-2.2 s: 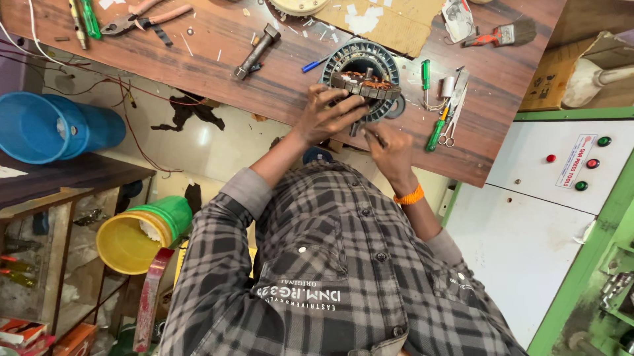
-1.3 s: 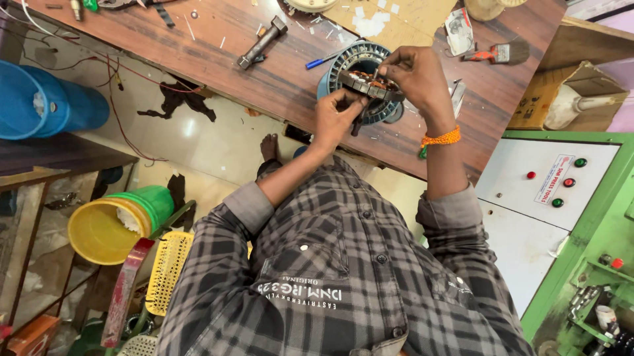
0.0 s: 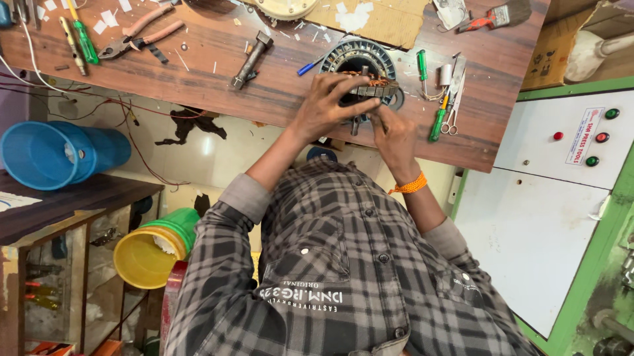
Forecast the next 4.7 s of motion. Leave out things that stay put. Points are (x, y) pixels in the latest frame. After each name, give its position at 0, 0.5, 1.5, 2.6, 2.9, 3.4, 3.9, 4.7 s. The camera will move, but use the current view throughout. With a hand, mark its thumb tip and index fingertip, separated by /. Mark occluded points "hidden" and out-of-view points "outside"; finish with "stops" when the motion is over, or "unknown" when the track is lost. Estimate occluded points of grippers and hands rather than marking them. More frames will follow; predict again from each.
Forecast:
fan stator with copper windings: (365, 89) (359, 86) (361, 87) (350, 85) (351, 83) (356, 87) (362, 90) (349, 84)
thin copper wire: (372, 112) (374, 110) (377, 91) (358, 86) (359, 67) (389, 76) (366, 108) (359, 90)
left hand: (356, 108)/(376, 100) (361, 108)/(353, 104) (353, 97)/(366, 62) (354, 104)/(354, 98) (354, 93)/(355, 94) (354, 101)/(348, 76) (352, 99)/(363, 70) (352, 104)/(347, 99)
right hand: (371, 112)/(370, 107) (379, 116)/(382, 111) (381, 93)/(381, 90) (364, 91)/(367, 88) (360, 63)/(363, 61) (392, 73)/(393, 73) (369, 112)/(371, 109) (365, 95)/(366, 91)

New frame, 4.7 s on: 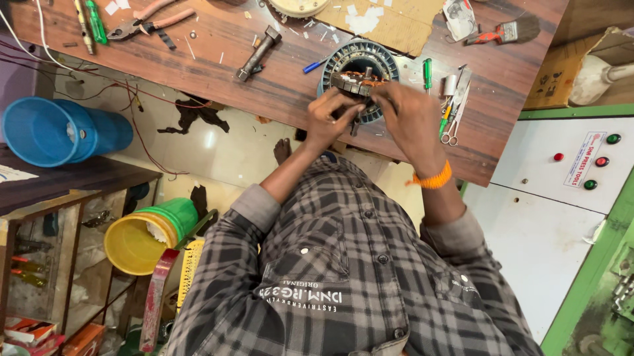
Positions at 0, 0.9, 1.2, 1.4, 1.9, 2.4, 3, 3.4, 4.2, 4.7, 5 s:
fan stator with copper windings: (361, 86) (357, 84) (360, 85) (363, 85) (362, 94) (370, 97) (374, 97) (376, 99) (365, 91) (362, 86) (361, 92)
thin copper wire: (371, 92) (362, 71) (366, 68) (390, 75) (384, 106) (382, 114) (384, 116) (380, 120) (375, 126) (380, 64) (399, 78)
left hand: (362, 106)/(357, 101) (356, 104)/(357, 108) (358, 98)/(358, 102) (361, 97)/(360, 101) (358, 107)/(372, 72) (364, 108)/(375, 83) (370, 110)/(379, 86) (374, 112)/(384, 89) (357, 114)/(354, 109) (357, 98)/(354, 100) (360, 106)/(360, 77)
right hand: (376, 97)/(378, 93) (365, 71)/(366, 71) (366, 66)/(367, 65) (390, 73)/(394, 71) (387, 107)/(389, 106) (386, 116)/(386, 111) (387, 116)/(387, 112) (386, 125)/(383, 121) (378, 129)/(383, 126) (375, 64)/(379, 63) (399, 76)/(400, 78)

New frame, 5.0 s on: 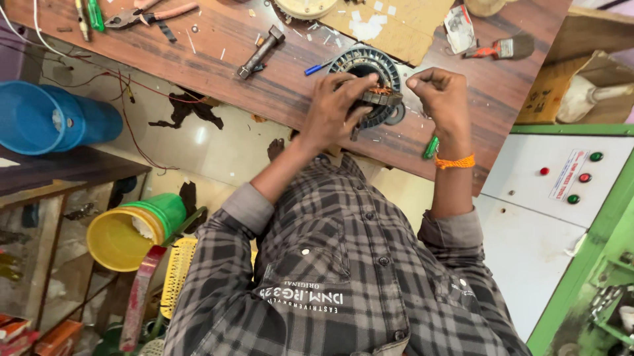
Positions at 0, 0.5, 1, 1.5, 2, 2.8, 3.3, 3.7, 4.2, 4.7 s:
thin copper wire: (406, 84) (375, 119) (383, 136) (375, 75) (412, 82) (371, 127) (378, 99) (390, 66) (388, 99) (371, 124)
left hand: (367, 109)/(371, 79) (365, 112)/(384, 95) (366, 116)/(363, 113) (363, 98)/(359, 105) (371, 107)/(363, 91) (363, 112)/(384, 104) (366, 108)/(365, 103) (367, 91)/(366, 94) (360, 97)/(382, 71) (359, 110)/(378, 105)
right hand: (407, 82)/(408, 83) (377, 120)/(378, 118) (384, 137)/(387, 130) (377, 72)/(379, 68) (413, 78)/(414, 79) (372, 131)/(371, 127) (381, 99)/(385, 95) (390, 64)/(392, 63) (391, 97)/(391, 96) (369, 127)/(367, 122)

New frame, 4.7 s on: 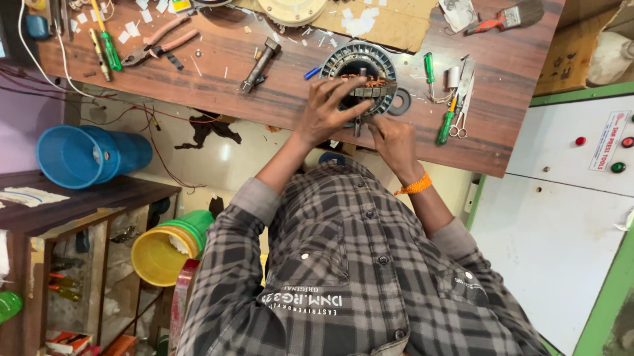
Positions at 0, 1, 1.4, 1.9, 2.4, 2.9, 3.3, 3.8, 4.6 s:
thin copper wire: (369, 122) (374, 59) (390, 85) (372, 110) (373, 127) (355, 73) (354, 73) (360, 62) (368, 123)
left hand: (355, 109)/(372, 101) (358, 86)/(355, 93) (359, 98)/(364, 68) (358, 108)/(373, 99) (358, 105)/(352, 103) (354, 97)/(344, 103) (354, 103)/(345, 110) (353, 100)/(344, 106) (358, 109)/(361, 74)
right hand: (369, 124)/(366, 119) (370, 57)/(373, 53) (394, 87)/(393, 85) (372, 110)/(372, 110) (376, 127)/(376, 123) (357, 70)/(358, 70) (354, 72)/(354, 70) (354, 59)/(354, 56) (371, 124)/(371, 121)

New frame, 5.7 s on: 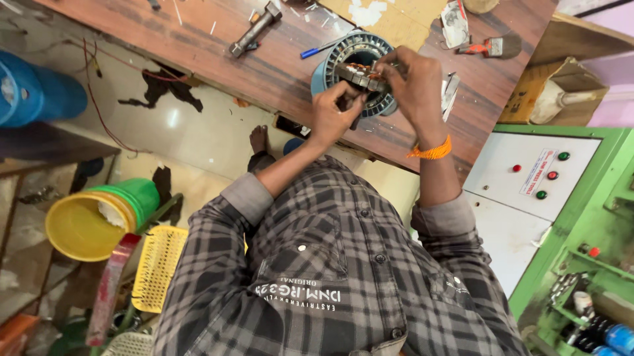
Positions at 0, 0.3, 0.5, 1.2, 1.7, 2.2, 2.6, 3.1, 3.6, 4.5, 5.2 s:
thin copper wire: (375, 68) (391, 68) (404, 82) (366, 119) (371, 105) (381, 67) (387, 93) (367, 113) (373, 92) (384, 94) (367, 122)
left hand: (364, 94)/(355, 99) (366, 97)/(359, 94) (366, 103)/(378, 82) (361, 107)/(382, 103) (361, 99)/(354, 98) (357, 90)/(353, 88) (356, 96)/(379, 68) (364, 108)/(375, 102) (358, 97)/(347, 100) (364, 96)/(384, 65) (364, 110)/(377, 106)
right hand: (380, 64)/(384, 62) (392, 66)/(397, 65) (405, 80)/(406, 82) (367, 120)/(367, 115) (376, 109)/(378, 104) (376, 62)/(378, 61) (391, 93)/(389, 91) (367, 115)/(366, 110) (377, 93)/(380, 89) (387, 93)/(386, 93) (370, 123)/(369, 120)

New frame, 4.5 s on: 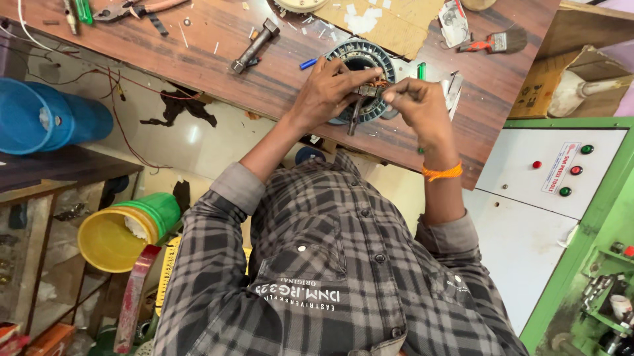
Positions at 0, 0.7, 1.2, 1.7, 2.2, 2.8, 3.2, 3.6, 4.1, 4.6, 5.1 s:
thin copper wire: (384, 96) (370, 124) (367, 81) (385, 66) (380, 98) (367, 128) (372, 112) (368, 69) (404, 78) (366, 117) (374, 135)
left hand: (364, 99)/(380, 67) (366, 113)/(378, 108) (358, 105)/(356, 98) (360, 91)/(359, 93) (355, 100)/(368, 61) (357, 113)/(373, 107) (356, 110)/(356, 101) (360, 94)/(360, 94) (362, 104)/(363, 84) (354, 105)/(373, 88) (354, 110)/(351, 105)
right hand: (387, 94)/(386, 94) (373, 125)/(371, 123) (373, 81)/(374, 75) (381, 61)/(382, 58) (384, 98)/(382, 96) (368, 129)/(367, 125) (375, 115)/(374, 111) (367, 66)/(368, 65) (402, 75)/(403, 75) (367, 120)/(367, 115) (376, 133)/(374, 126)

